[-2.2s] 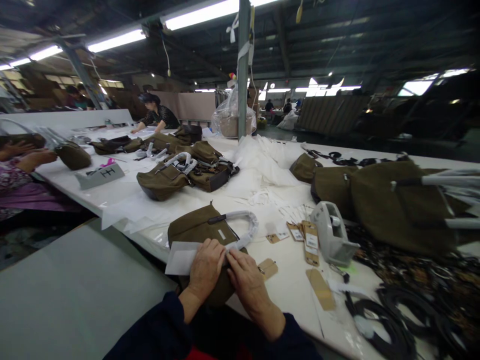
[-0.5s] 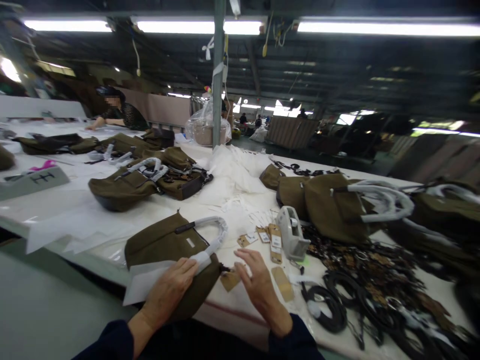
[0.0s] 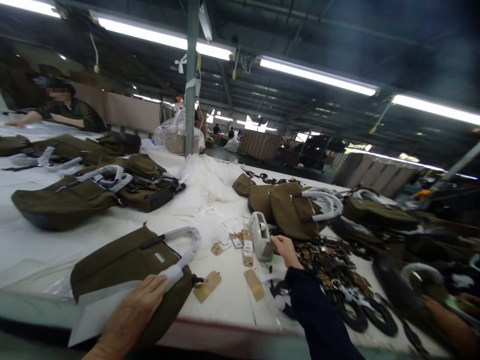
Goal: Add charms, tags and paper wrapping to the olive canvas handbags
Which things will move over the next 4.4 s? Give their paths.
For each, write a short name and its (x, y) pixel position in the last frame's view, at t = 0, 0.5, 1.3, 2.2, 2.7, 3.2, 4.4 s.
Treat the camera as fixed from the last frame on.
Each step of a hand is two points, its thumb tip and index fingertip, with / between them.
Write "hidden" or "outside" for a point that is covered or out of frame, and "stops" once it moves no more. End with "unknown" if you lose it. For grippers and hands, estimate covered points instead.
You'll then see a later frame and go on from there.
white wrapping paper sheet: (113, 303) (112, 305) (112, 307) (114, 305) (111, 305) (111, 304) (128, 309)
left hand: (150, 300)/(170, 288) (151, 299)/(170, 289) (157, 296)/(169, 289) (156, 295)/(166, 289) (157, 290)/(160, 292) (158, 291)/(165, 289) (117, 308)/(123, 310)
right hand: (271, 236)/(271, 242) (271, 237)/(272, 242) (240, 255)/(244, 259) (167, 279)/(169, 284) (171, 295)/(172, 295) (166, 278)/(160, 280) (139, 294)/(140, 291)

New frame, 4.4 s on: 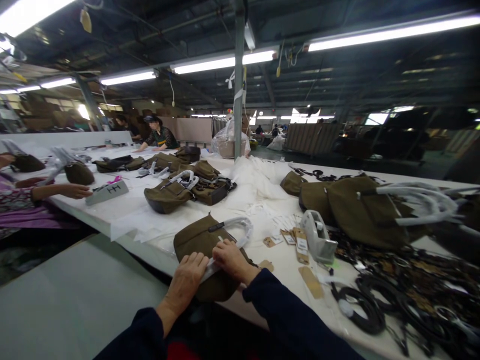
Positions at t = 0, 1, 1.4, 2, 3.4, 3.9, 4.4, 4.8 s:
white wrapping paper sheet: (209, 268) (203, 270) (202, 273) (200, 276) (200, 278) stops
left hand: (204, 264)/(207, 268) (194, 271)/(196, 273) (190, 284)/(197, 281) (193, 279)/(192, 285) (193, 287)/(191, 289) (190, 288)/(196, 287) (199, 280)/(193, 287) (200, 284)/(199, 288)
right hand: (214, 261)/(215, 258) (214, 262)/(214, 263) (213, 266)/(212, 266) (213, 267)/(213, 268) (214, 272)/(206, 271) (215, 271)/(206, 271) (215, 271)/(206, 271) (230, 267)/(220, 256)

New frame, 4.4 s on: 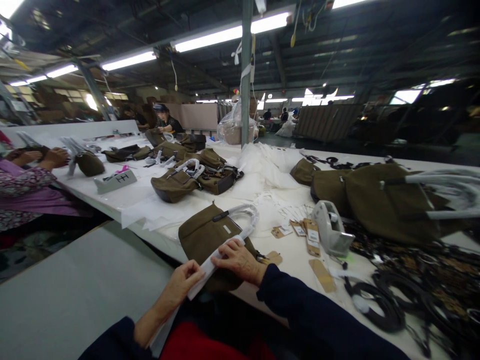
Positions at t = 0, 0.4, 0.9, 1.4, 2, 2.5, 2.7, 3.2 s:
white wrapping paper sheet: (206, 270) (209, 270) (213, 269) (205, 274) (200, 272) (199, 273) (199, 274) (200, 279)
left hand: (206, 271)/(200, 276) (207, 275)/(207, 277) (211, 274)/(208, 279) (208, 274)/(204, 275) (200, 274)/(200, 268) (198, 275)/(194, 268) (199, 275)/(196, 272) (190, 269)/(200, 279)
right hand: (222, 262)/(213, 261) (238, 259)/(227, 248) (362, 234)/(360, 235) (212, 273)/(203, 265) (202, 266)/(201, 267) (203, 273)/(202, 274) (206, 282)/(200, 277) (208, 284)/(201, 278)

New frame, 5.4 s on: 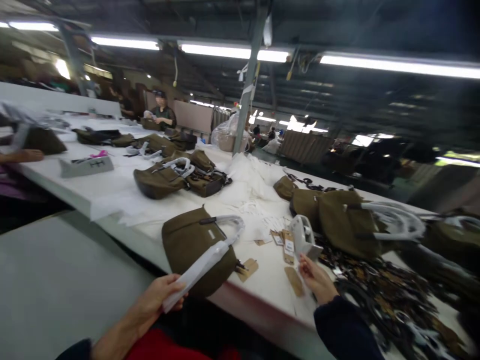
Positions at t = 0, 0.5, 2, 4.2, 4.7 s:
olive canvas handbag: (197, 248) (197, 248) (197, 248) (215, 259) (215, 260)
white wrapping paper sheet: (195, 273) (192, 274) (192, 275) (219, 283) (219, 283)
kraft barcode hang tag: (247, 269) (247, 269) (247, 269) (290, 234) (268, 253)
left hand: (188, 285)/(184, 290) (185, 286)/(183, 288) (184, 281)/(182, 281) (211, 293)/(209, 284) (217, 355)/outside
right hand: (295, 252)/(300, 256) (187, 282)/(192, 294) (189, 289)/(184, 276) (292, 237)/(288, 238) (272, 259)/(267, 264)

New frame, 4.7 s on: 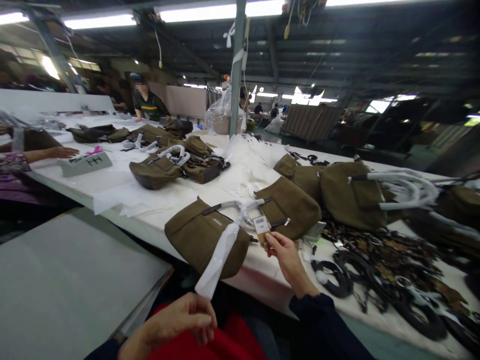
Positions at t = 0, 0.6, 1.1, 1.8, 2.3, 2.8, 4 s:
kraft barcode hang tag: (263, 230) (236, 225) (200, 237) (209, 237) (210, 235) (211, 231) (215, 212)
left hand: (212, 321)/(216, 329) (216, 210)/(225, 214) (216, 200)/(220, 207) (217, 207)/(216, 204) (218, 200)/(214, 205) (213, 196)/(209, 202) (213, 203)/(213, 210)
right hand: (267, 236)/(264, 241) (243, 232)/(240, 237) (239, 213)/(232, 209) (223, 202)/(225, 207) (223, 214)/(225, 214) (225, 208)/(226, 213) (215, 209)/(213, 209)

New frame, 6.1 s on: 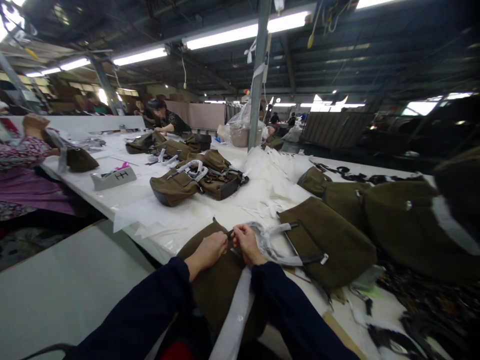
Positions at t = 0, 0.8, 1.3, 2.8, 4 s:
olive canvas handbag: (221, 285) (221, 285) (221, 284) (217, 284) (215, 274)
kraft barcode hang tag: (209, 242) (216, 244) (221, 246) (219, 246) (223, 247)
right hand: (233, 227)/(235, 231) (232, 231)/(234, 235) (227, 240)/(227, 240) (226, 244)/(227, 245) (225, 246)/(227, 249)

